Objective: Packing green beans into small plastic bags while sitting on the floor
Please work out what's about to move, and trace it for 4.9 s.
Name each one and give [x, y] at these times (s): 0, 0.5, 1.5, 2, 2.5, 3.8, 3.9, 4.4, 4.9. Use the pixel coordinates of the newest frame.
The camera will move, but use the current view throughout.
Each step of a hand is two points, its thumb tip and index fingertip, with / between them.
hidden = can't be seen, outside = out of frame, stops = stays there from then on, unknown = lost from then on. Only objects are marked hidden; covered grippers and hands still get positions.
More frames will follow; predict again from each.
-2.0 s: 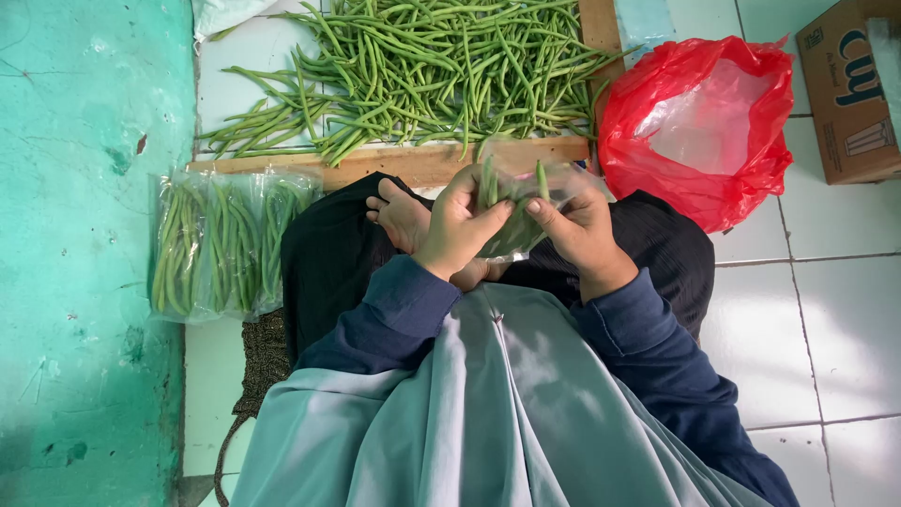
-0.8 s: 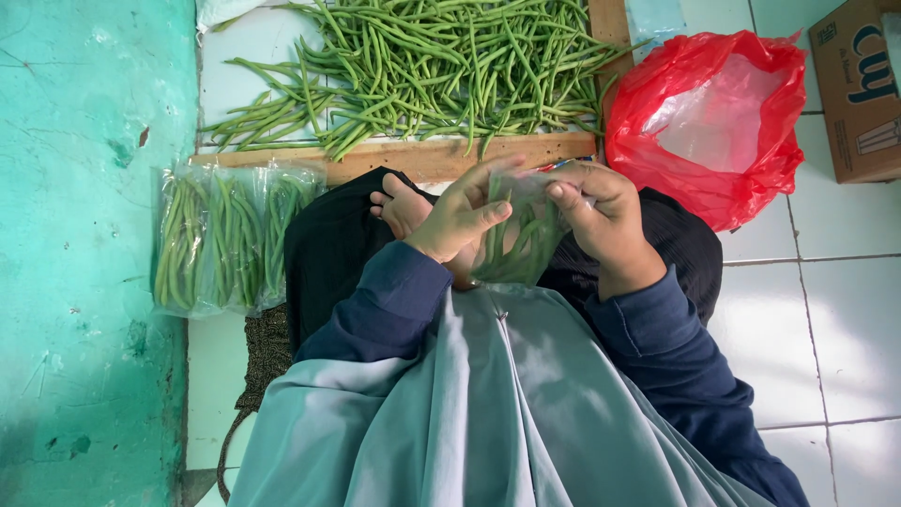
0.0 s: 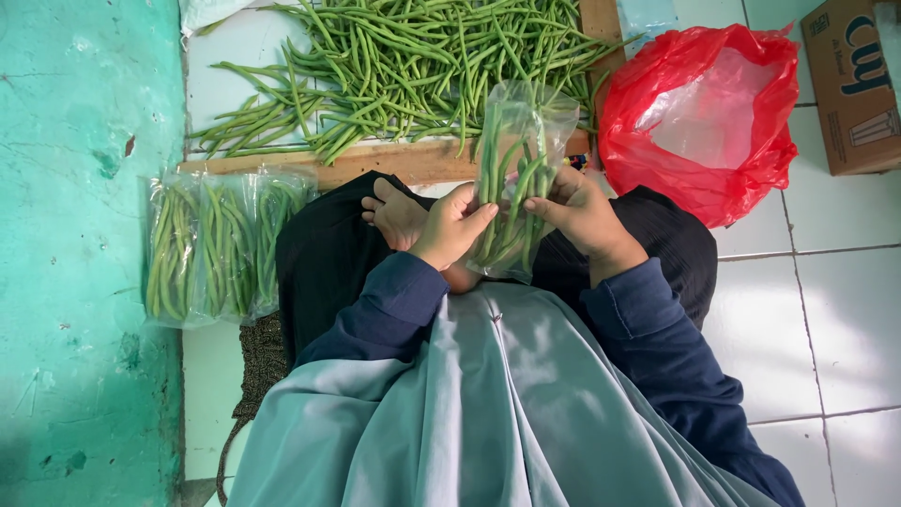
clear plastic bag full of green beans: [515, 186] [512, 185] [516, 220] [512, 237] [506, 221] [505, 218] [505, 220] [478, 170] [435, 134]
left hand: [499, 202]/[502, 197] [495, 204]/[494, 191] [504, 211]/[504, 208] [503, 204]/[508, 199] [488, 160]/[498, 157] [510, 232]/[506, 208] [509, 230]/[504, 208] [478, 191]/[472, 184] [410, 225]/[409, 167]
right hand: [516, 197]/[520, 183] [529, 202]/[531, 172] [546, 206]/[543, 203] [526, 215]/[534, 184] [538, 167]/[533, 171] [540, 152]/[528, 149] [540, 152]/[531, 147] [512, 193]/[508, 175] [424, 213]/[435, 158]

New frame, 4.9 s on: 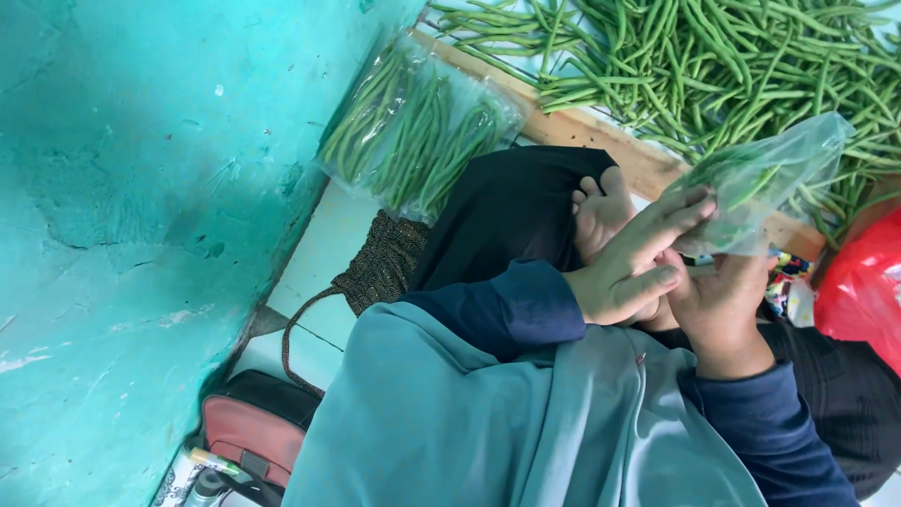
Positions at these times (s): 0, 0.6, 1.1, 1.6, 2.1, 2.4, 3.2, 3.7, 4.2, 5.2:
clear plastic bag full of green beans: [753, 183] [514, 84] [405, 111] [403, 128] stops
left hand: [676, 270]/[711, 206] [436, 151]/[439, 132] [375, 180]/[356, 171] [352, 182]/[317, 166] [508, 202]/[513, 170] [637, 275]/[665, 260] [704, 275]/[712, 262] [889, 308]/[899, 302] [846, 272]/[869, 241] [706, 255]/[717, 250]
right hand: [667, 250]/[728, 206] [498, 131]/[496, 108] [423, 73]/[425, 65] [462, 105]/[460, 92] [687, 263]/[694, 250] [751, 365]/[766, 357] [875, 252]/[877, 243] [882, 276]/[892, 276] outside outside

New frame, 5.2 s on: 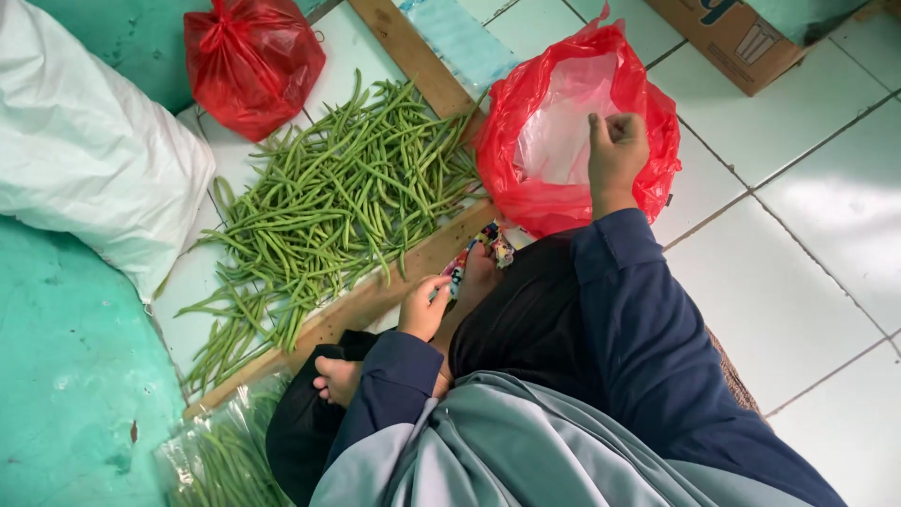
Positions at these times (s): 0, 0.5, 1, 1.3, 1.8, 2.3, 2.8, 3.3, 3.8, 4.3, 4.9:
small clear plastic bag: [580, 141] [553, 163] [413, 260] [420, 262] [425, 263] [435, 237] [418, 231] [384, 213] [370, 236] [371, 243] [373, 242]
left hand: [450, 287]/[452, 277] [459, 292]/[462, 281] [395, 271]/[404, 269] [403, 263]/[408, 276] [425, 269]/[422, 268] [405, 268]/[403, 269] [357, 266]/[360, 268] [337, 265]/[339, 260] [368, 247]/[372, 248] [368, 249]/[377, 250] [362, 254]/[369, 256]
right hand: [596, 115]/[608, 122] [566, 141]/[578, 150] [422, 211]/[417, 211] [415, 214]/[415, 204] [405, 236]/[404, 234] [464, 178]/[466, 175] [479, 160]/[477, 160] [464, 171]/[465, 177] [427, 203]/[426, 212] [411, 219]/[402, 215] [420, 230]/[415, 224]

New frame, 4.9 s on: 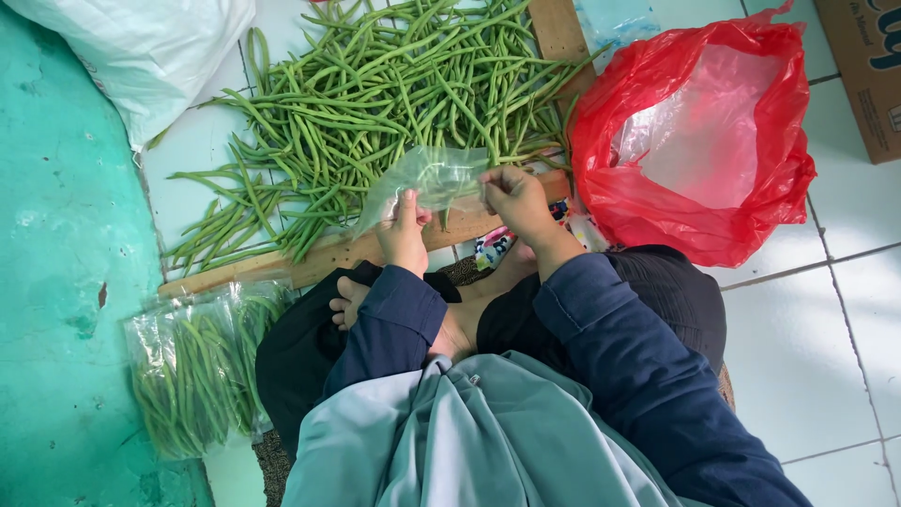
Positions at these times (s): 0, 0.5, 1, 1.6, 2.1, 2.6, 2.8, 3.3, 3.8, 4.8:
small clear plastic bag: [427, 183] [407, 164] [404, 164] [394, 178] [409, 186] [432, 199] [431, 197] [433, 203] [435, 196] [354, 164]
green bean: hidden hidden [481, 117] [525, 176] [499, 187] [463, 186] [446, 186] [432, 187] [426, 183] hidden
left hand: [410, 192]/[415, 196] [379, 176]/[393, 179] [378, 179]/[392, 180] [378, 187]/[390, 190] [402, 184]/[412, 196] [456, 204]/[428, 181] [458, 206]/[433, 184] [462, 209]/[444, 188] [435, 201]/[447, 187] [328, 192]/[349, 182]
right hand: [484, 187]/[480, 179] [496, 183]/[509, 161] [523, 138]/[517, 131] [608, 199]/[605, 196] [571, 197]/[569, 196] [523, 203]/[518, 188] [502, 202]/[496, 195] [507, 191]/[506, 173] [504, 189]/[512, 178] [517, 175]/[519, 160]

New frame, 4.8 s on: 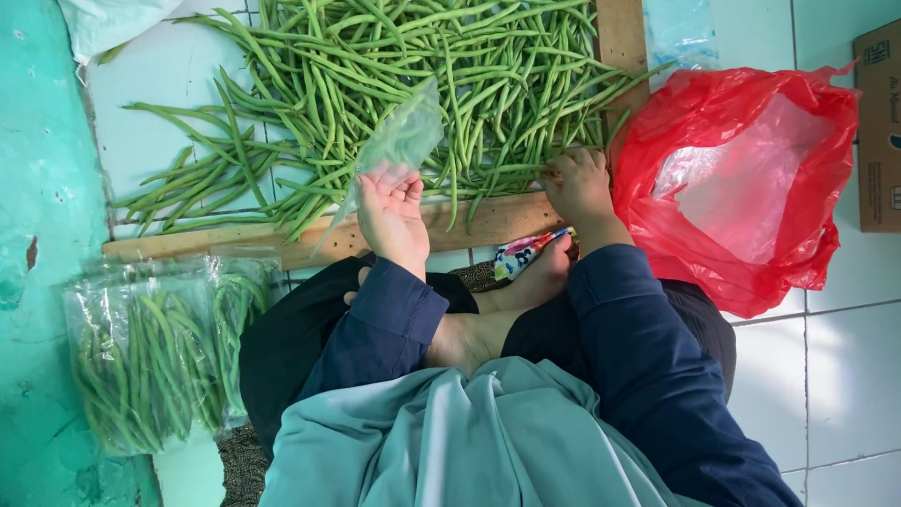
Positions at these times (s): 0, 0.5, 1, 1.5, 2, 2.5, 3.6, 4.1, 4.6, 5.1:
small clear plastic bag: [394, 148] [383, 158] [399, 162] [417, 176] [410, 206] [411, 240] [455, 247] [448, 283] [547, 270] [490, 235]
green bean: hidden hidden hidden [526, 134] [625, 252] [596, 295] [548, 277] [482, 290] [560, 291] [505, 267]
left hand: [357, 176]/[384, 168] [349, 183]/[376, 178] [366, 177]/[398, 175] [390, 169]/[417, 183] [380, 202]/[408, 216] [395, 223]/[418, 240] [450, 239]/[466, 255] [461, 257]/[476, 250] [528, 308]/[535, 295] [488, 261]/[501, 243]
right hand: [548, 181]/[553, 166] [558, 164]/[564, 162] [461, 181]/[474, 169] [534, 157]/[534, 143] [709, 299]/[711, 284] [673, 333]/[676, 321] [622, 302]/[633, 290] [550, 331]/[524, 306] [610, 257]/[619, 272] [624, 257]/[613, 266]

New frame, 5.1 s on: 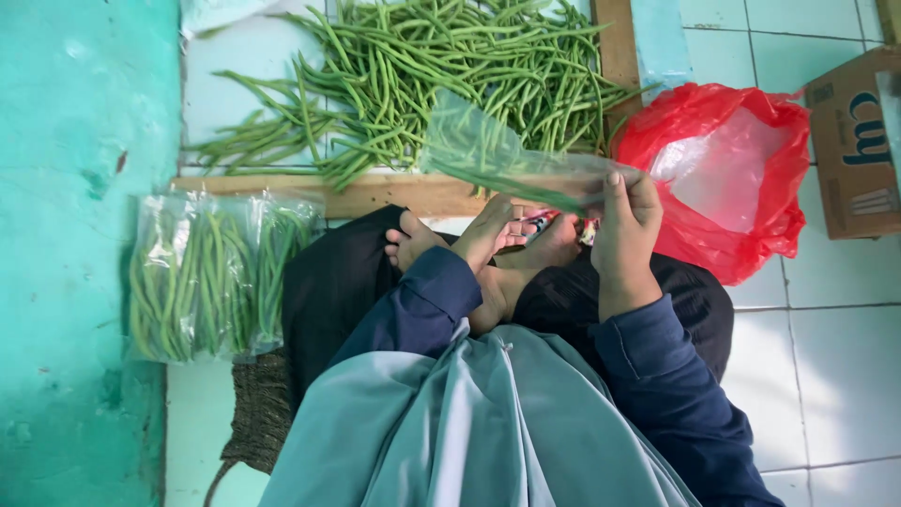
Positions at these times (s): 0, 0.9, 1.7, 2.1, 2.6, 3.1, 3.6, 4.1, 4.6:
small clear plastic bag: [514, 159] [302, 87] [290, 75] [305, 71] [358, 101] [443, 136] [471, 163] [443, 152] [503, 155]
green bean: hidden hidden hidden [456, 115] [553, 143] [687, 183] [612, 206] [646, 195] [535, 179]
left hand: [505, 204]/[516, 196] [285, 116]/[295, 115] [278, 101]/[288, 97] [288, 94]/[299, 91] [343, 122]/[350, 121] [412, 164]/[425, 152] [438, 184]/[449, 170] [411, 173]/[422, 164] [481, 169]/[488, 166]
right hand: [621, 174]/[612, 184] [507, 204]/[507, 199] [447, 104]/[451, 81] [483, 141]/[483, 128] [595, 149]/[599, 143] [779, 210]/[777, 210] [712, 221]/[716, 217] [734, 212]/[735, 213] [590, 187]/[594, 183]

